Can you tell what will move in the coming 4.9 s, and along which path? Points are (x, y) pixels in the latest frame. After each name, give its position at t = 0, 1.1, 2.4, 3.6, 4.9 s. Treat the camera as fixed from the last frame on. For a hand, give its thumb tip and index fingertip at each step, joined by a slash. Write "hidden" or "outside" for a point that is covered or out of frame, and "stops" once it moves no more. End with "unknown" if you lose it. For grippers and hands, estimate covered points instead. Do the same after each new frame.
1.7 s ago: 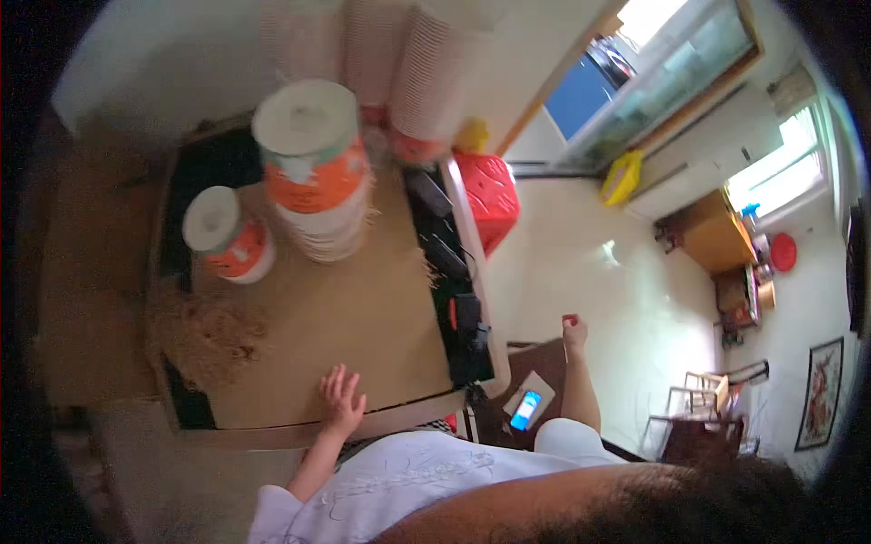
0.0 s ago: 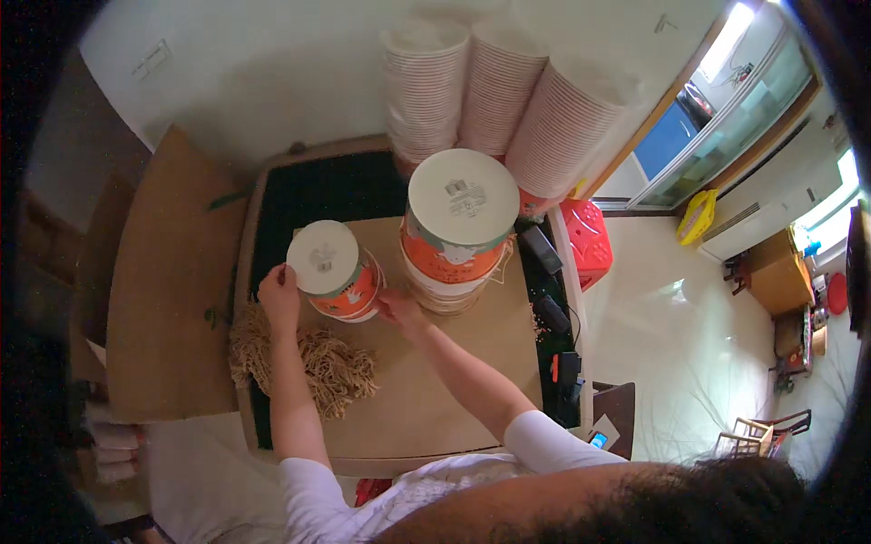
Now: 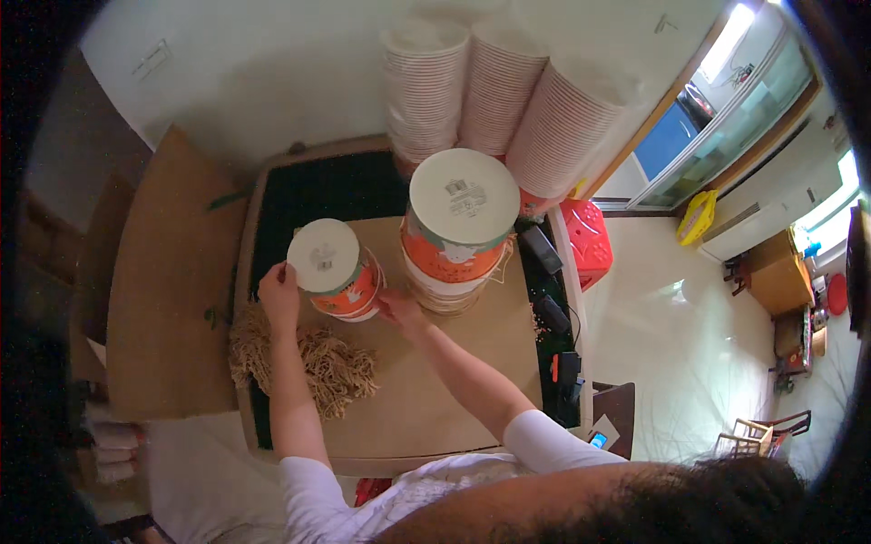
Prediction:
orange and green paper bucket: (332, 268) (394, 414) hidden (381, 447) (313, 238)
orange and green paper bucket: hidden (437, 396) (439, 417) (410, 417) (458, 417)
left hand: (291, 266)/(289, 264) (349, 422)/(323, 404) (414, 438)/(401, 408) (403, 430)/(380, 402) (313, 268)/(300, 252)
right hand: (381, 293)/(380, 301) (440, 434)/(431, 428) (430, 454)/(423, 446) (428, 442)/(424, 436) (487, 368)/(483, 357)

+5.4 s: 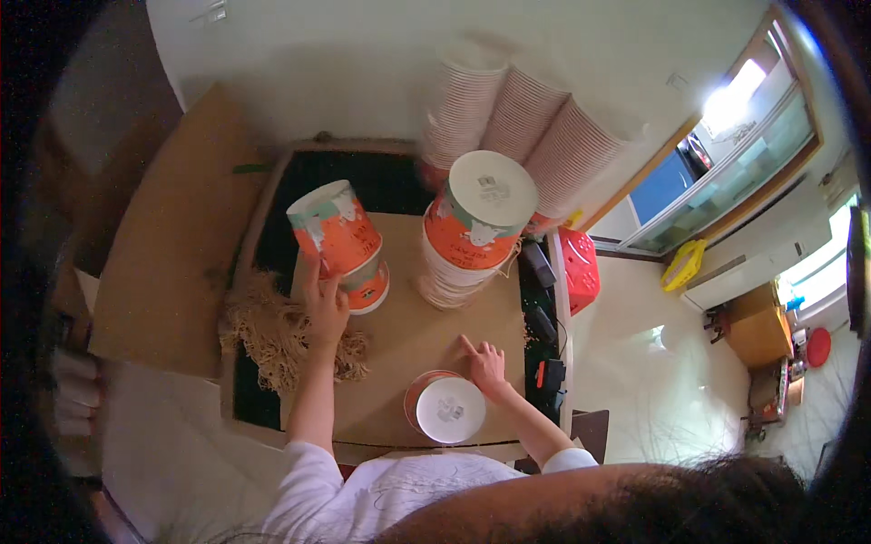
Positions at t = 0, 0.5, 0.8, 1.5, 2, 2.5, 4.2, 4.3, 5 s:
orange and green paper bucket: (335, 231) (335, 246) (346, 245) (350, 252) stops
orange and green paper bucket: (445, 407) (445, 407) (445, 407) (445, 407) (445, 407) (478, 376) (437, 380) stops
tan twine string: hidden hidden hidden hidden (309, 342) (327, 423) (417, 409) stops
left hand: (337, 289)/(335, 271) (343, 303)/(344, 295) (339, 297)/(335, 287) (352, 322)/(348, 320) (321, 318)/(322, 316) (322, 375)/(316, 364) (419, 411)/(410, 407) stops
right hand: (470, 361)/(461, 339) (510, 353)/(526, 335) (507, 357)/(523, 339) (503, 376)/(509, 355) (506, 370)/(512, 354) (486, 373)/(483, 375) (427, 399)/(419, 401) (428, 399)/(420, 400) (428, 408)/(425, 405)

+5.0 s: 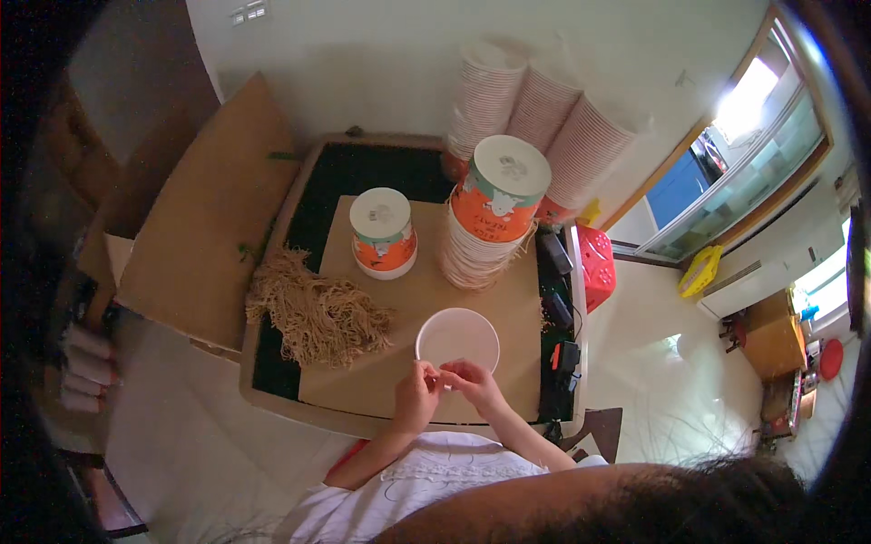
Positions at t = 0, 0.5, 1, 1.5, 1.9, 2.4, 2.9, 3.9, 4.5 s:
orange and green paper bucket: (457, 347) (459, 345) (460, 350) (465, 365) (466, 366) (473, 366) (476, 366) (484, 385) (483, 391)
tan twine string: (440, 379) (445, 369) (454, 362) (449, 362) (450, 363) (447, 353) (450, 345) (458, 347) (461, 350)
left hand: (442, 375)/(430, 372) (449, 380)/(439, 376) (423, 315)/(427, 310) (430, 335)/(442, 331) (431, 339)/(442, 333) (434, 341)/(441, 336) (442, 342)/(450, 334) (450, 350)/(455, 350) (457, 361)/(460, 358)
right hand: (449, 374)/(446, 373) (451, 356)/(447, 358) (447, 328)/(446, 331) (446, 342)/(441, 341) (447, 344)/(442, 343) (448, 344)/(443, 344) (450, 344)/(448, 350) (464, 340)/(465, 339) (474, 348)/(472, 347)

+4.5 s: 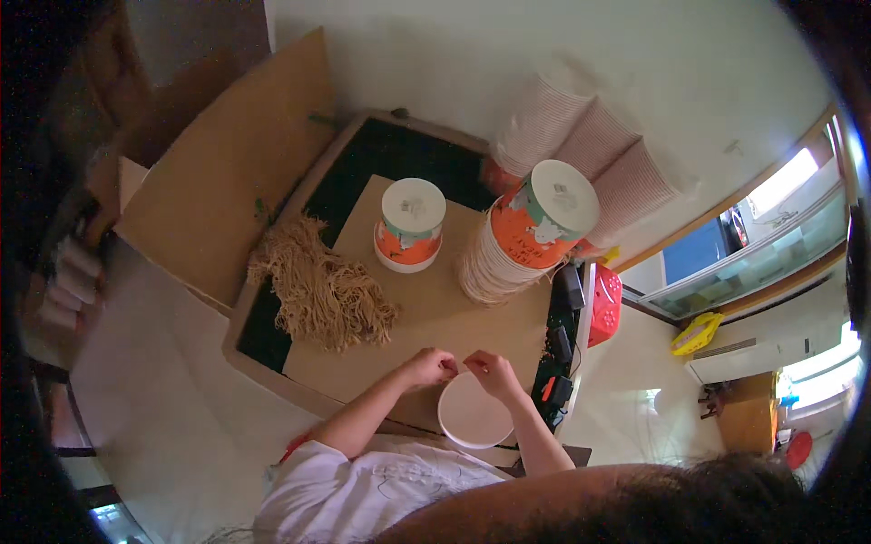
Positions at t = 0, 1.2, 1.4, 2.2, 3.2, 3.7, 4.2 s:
right hand: (473, 365)/(471, 363) (497, 340)/(492, 354) (480, 347)/(485, 367) (471, 364)/(471, 363) (472, 370)/(471, 368) stops

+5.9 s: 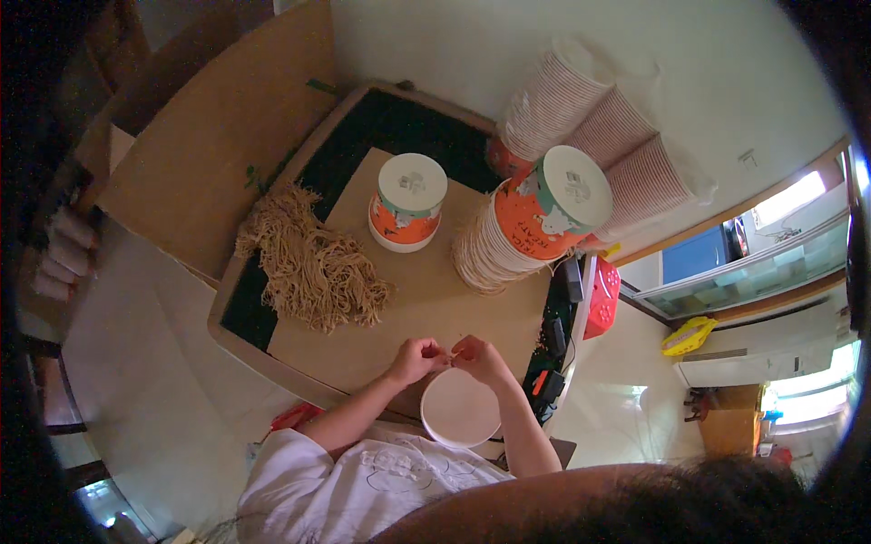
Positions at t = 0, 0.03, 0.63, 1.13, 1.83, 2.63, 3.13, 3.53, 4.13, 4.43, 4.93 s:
tan twine string: (449, 358) (449, 357) (452, 357) (452, 360) (450, 351) (464, 345) (459, 347) (463, 353) hidden hidden hidden
left hand: (444, 358)/(443, 356) (444, 358)/(442, 356) (450, 365)/(453, 355) (444, 360)/(443, 357) (448, 349)/(451, 349) (463, 336)/(461, 336) (452, 337)/(452, 334) (459, 353)/(459, 350) stops
right hand: (452, 360)/(455, 353) (452, 360)/(455, 353) (457, 361)/(459, 356) (454, 361)/(459, 354) (456, 355)/(454, 354) (469, 341)/(464, 346) (469, 352)/(465, 356) (467, 362)/(462, 366) stops

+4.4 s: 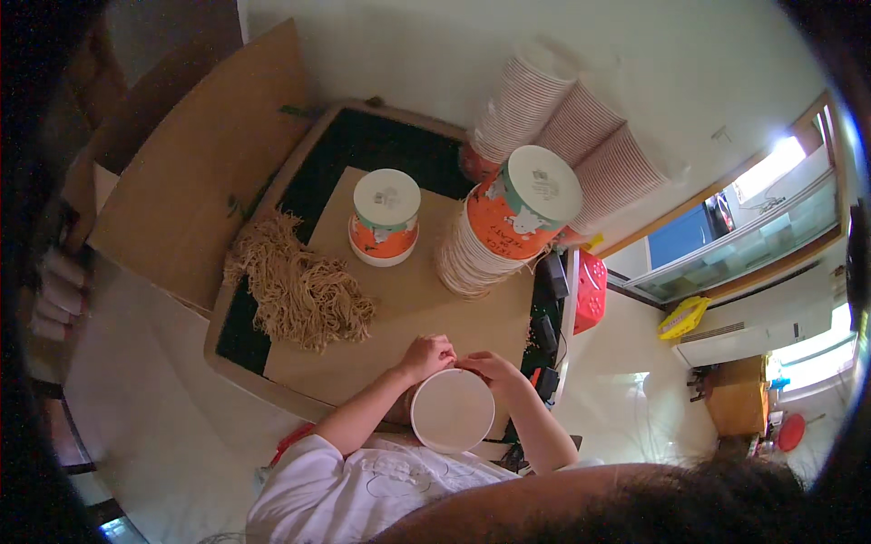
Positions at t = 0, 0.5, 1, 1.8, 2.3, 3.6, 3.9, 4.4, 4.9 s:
orange and green paper bucket: (453, 409) (451, 412) (451, 410) (416, 383) (425, 380) (435, 382) (436, 390) (446, 399) (445, 403)
tan twine string: hidden hidden hidden (536, 361) (559, 388) (440, 384) (437, 374) (433, 362) (437, 387)
left hand: (452, 359)/(449, 359) (449, 358)/(445, 357) (442, 349)/(441, 341) (380, 359)/(392, 345) (403, 346)/(416, 335) (431, 385)/(431, 379) (437, 380)/(444, 371) (430, 364)/(435, 355) (434, 391)/(438, 384)
right hand: (460, 362)/(457, 367) (462, 366)/(458, 372) (463, 367)/(461, 372) (586, 346)/(579, 347) (652, 358)/(649, 355) (453, 406)/(456, 400) (456, 401)/(457, 395) (442, 368)/(436, 370) (445, 387)/(438, 391)

